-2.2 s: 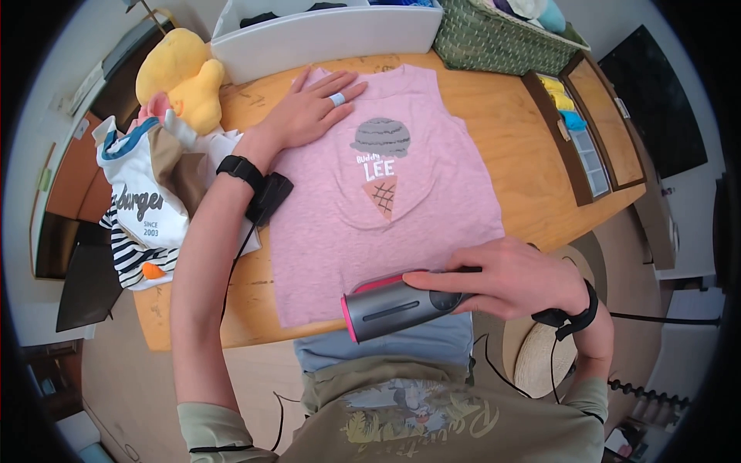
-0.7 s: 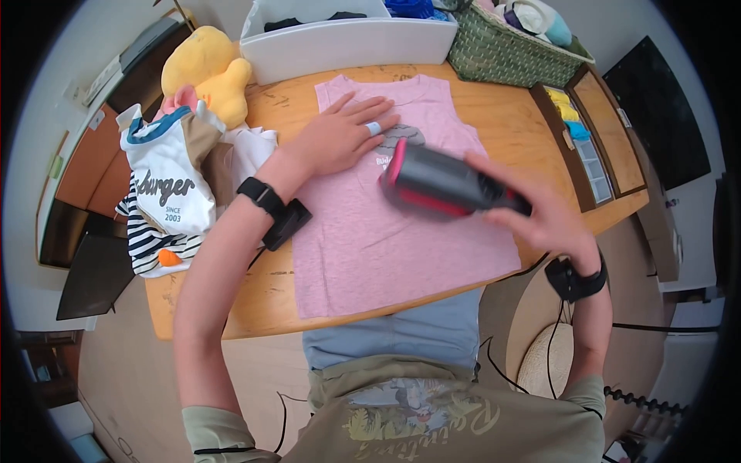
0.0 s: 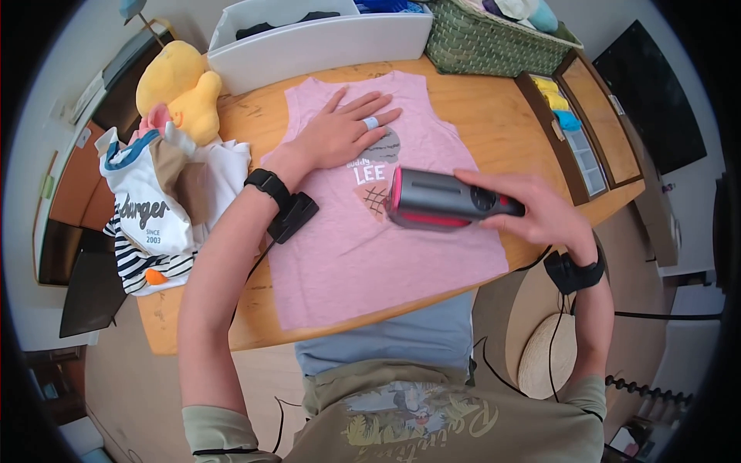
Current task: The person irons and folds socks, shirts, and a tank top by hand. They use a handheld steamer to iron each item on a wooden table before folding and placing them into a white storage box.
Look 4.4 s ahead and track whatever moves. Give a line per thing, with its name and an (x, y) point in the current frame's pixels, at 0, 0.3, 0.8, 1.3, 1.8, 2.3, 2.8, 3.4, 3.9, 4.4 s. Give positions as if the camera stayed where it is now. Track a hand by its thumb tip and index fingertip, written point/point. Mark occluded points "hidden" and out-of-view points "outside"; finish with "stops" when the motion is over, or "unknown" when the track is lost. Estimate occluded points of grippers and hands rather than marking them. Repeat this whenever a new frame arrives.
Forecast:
gray and pink handheld steamer: (448, 199) (439, 277) (431, 230) (379, 253) (373, 325) (391, 140) (377, 221) (355, 327) (328, 160) (324, 292)
right hand: (488, 232)/(461, 175) (483, 299)/(451, 253) (475, 268)/(451, 206) (433, 274)/(387, 226) (433, 337)/(382, 300) (423, 175)/(412, 116) (429, 256)/(391, 194) (420, 340)/(373, 297) (373, 190)/(341, 133) (379, 322)/(324, 264)

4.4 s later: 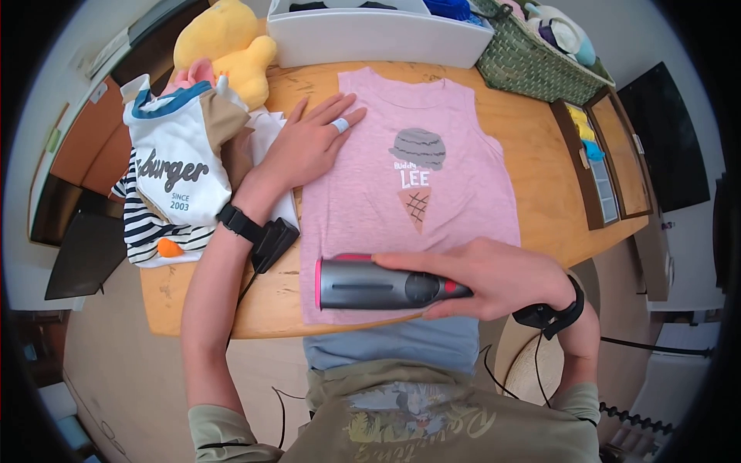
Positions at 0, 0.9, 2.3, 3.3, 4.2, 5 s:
gray and pink handheld steamer: (382, 284) (404, 262) (436, 249) (540, 225) (440, 260) (520, 220)
left hand: (346, 133)/(364, 111) (346, 131)/(363, 101) (373, 209)/(392, 177) (383, 211)/(401, 173) (380, 207)/(404, 174) unknown
right hand: (434, 318)/(386, 255) (426, 305)/(420, 234) (443, 296)/(453, 228) (554, 241)/(560, 211) (445, 303)/(457, 239) (535, 237)/(538, 206)

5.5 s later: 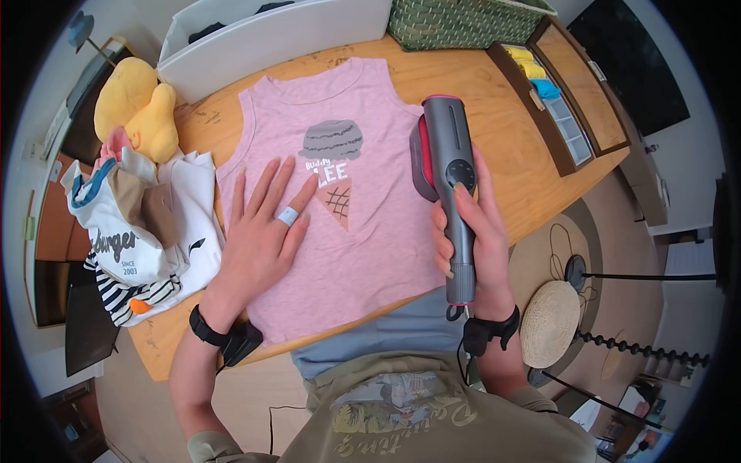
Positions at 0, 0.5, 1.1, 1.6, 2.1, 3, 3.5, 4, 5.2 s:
gray and pink handheld steamer: (447, 176) (476, 190) (428, 242) (490, 206) (462, 212) (455, 194) (471, 190) (428, 246) (353, 217)
right hand: (465, 188)/(470, 151) (492, 206)/(497, 168) (449, 272)/(454, 211) (508, 223)/(509, 183) (487, 244)/(483, 183) (480, 211)/(477, 169) (484, 210)/(491, 162) (447, 283)/(449, 218) (369, 253)/(380, 179)

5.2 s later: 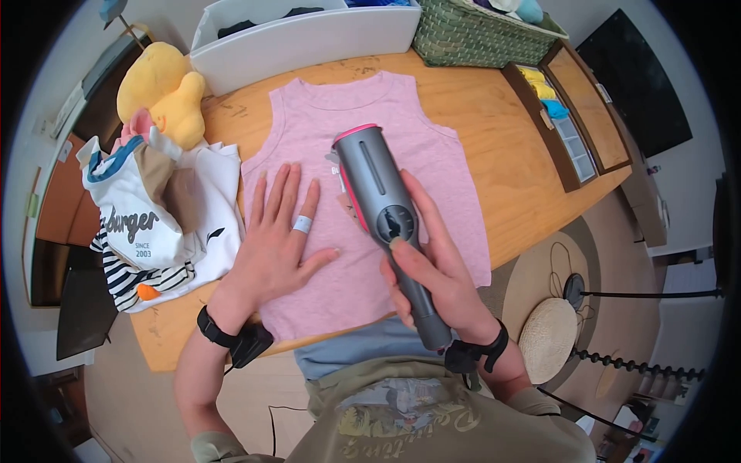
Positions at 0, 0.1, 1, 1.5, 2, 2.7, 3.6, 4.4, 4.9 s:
gray and pink handheld steamer: (384, 213) (377, 214) (480, 186) (478, 184) (480, 183) (483, 184) (479, 187) (364, 234) (351, 239)
left hand: (333, 251)/(316, 181) (334, 251)/(316, 181) (330, 248)/(317, 178) (331, 250)/(315, 178) (335, 250)/(313, 179) (337, 245)/(325, 178) (323, 229)/(324, 178) (297, 219)/(300, 177) (294, 219)/(301, 178)
right hand: (401, 246)/(409, 181) (393, 243)/(400, 182) (501, 197)/(500, 165) (499, 198)/(495, 168) (500, 198)/(488, 181) (502, 197)/(471, 219) (499, 207)/(465, 222) (392, 269)/(371, 294) (377, 274)/(358, 297)

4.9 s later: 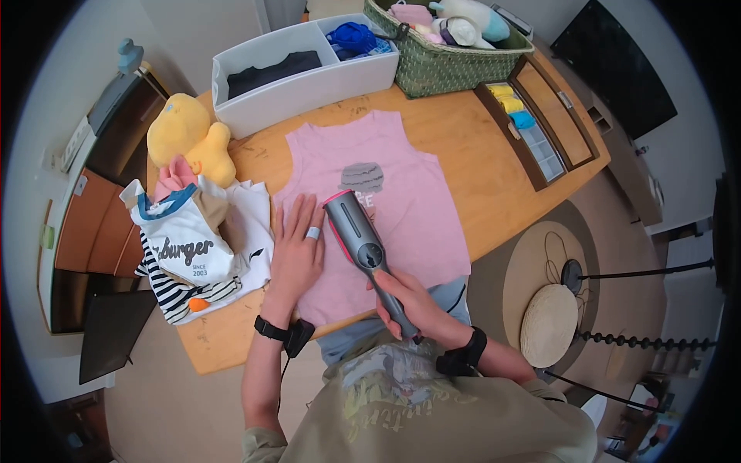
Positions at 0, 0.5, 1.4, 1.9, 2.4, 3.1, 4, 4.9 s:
gray and pink handheld steamer: (361, 248) (404, 229) (471, 198) (395, 247) (395, 252) (444, 221) (483, 179) (495, 145)
right hand: (381, 270)/(369, 288) (421, 249)/(406, 266) (485, 212)/(466, 226) (418, 270)/(408, 289) (413, 275)/(404, 293) (462, 238)/(445, 256) (505, 190)/(486, 206) (507, 173)/(511, 166)

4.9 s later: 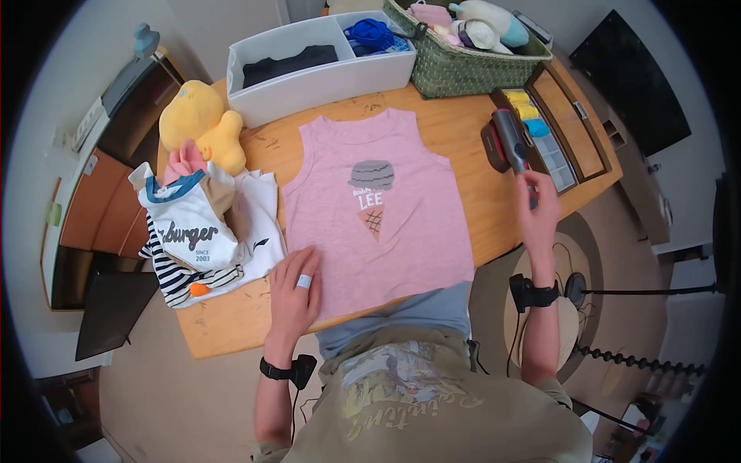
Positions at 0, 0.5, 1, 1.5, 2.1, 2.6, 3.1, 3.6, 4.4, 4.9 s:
pink tank top with ice cream print: (373, 216) (371, 216) (354, 218) (359, 237) (389, 244) (492, 306) (370, 205) (376, 211) (384, 217) (390, 218)
left hand: (315, 276)/(319, 254) (323, 274)/(324, 251) (358, 220)/(353, 201) (387, 231)/(394, 209) (419, 260)/(429, 240) (415, 323)/(440, 281) (320, 186)/(303, 150) (366, 269)/(363, 237) (307, 125)/(302, 129) (362, 171)/(355, 140)
right hand: (517, 181)/(522, 174) (436, 178)/(447, 174) (361, 265)/(362, 254) (411, 223)/(413, 178) (454, 191)/(458, 179) (580, 193)/(590, 190) (375, 159)/(386, 118) (405, 227)/(402, 186) (418, 239)/(416, 199) (419, 236)/(417, 197)

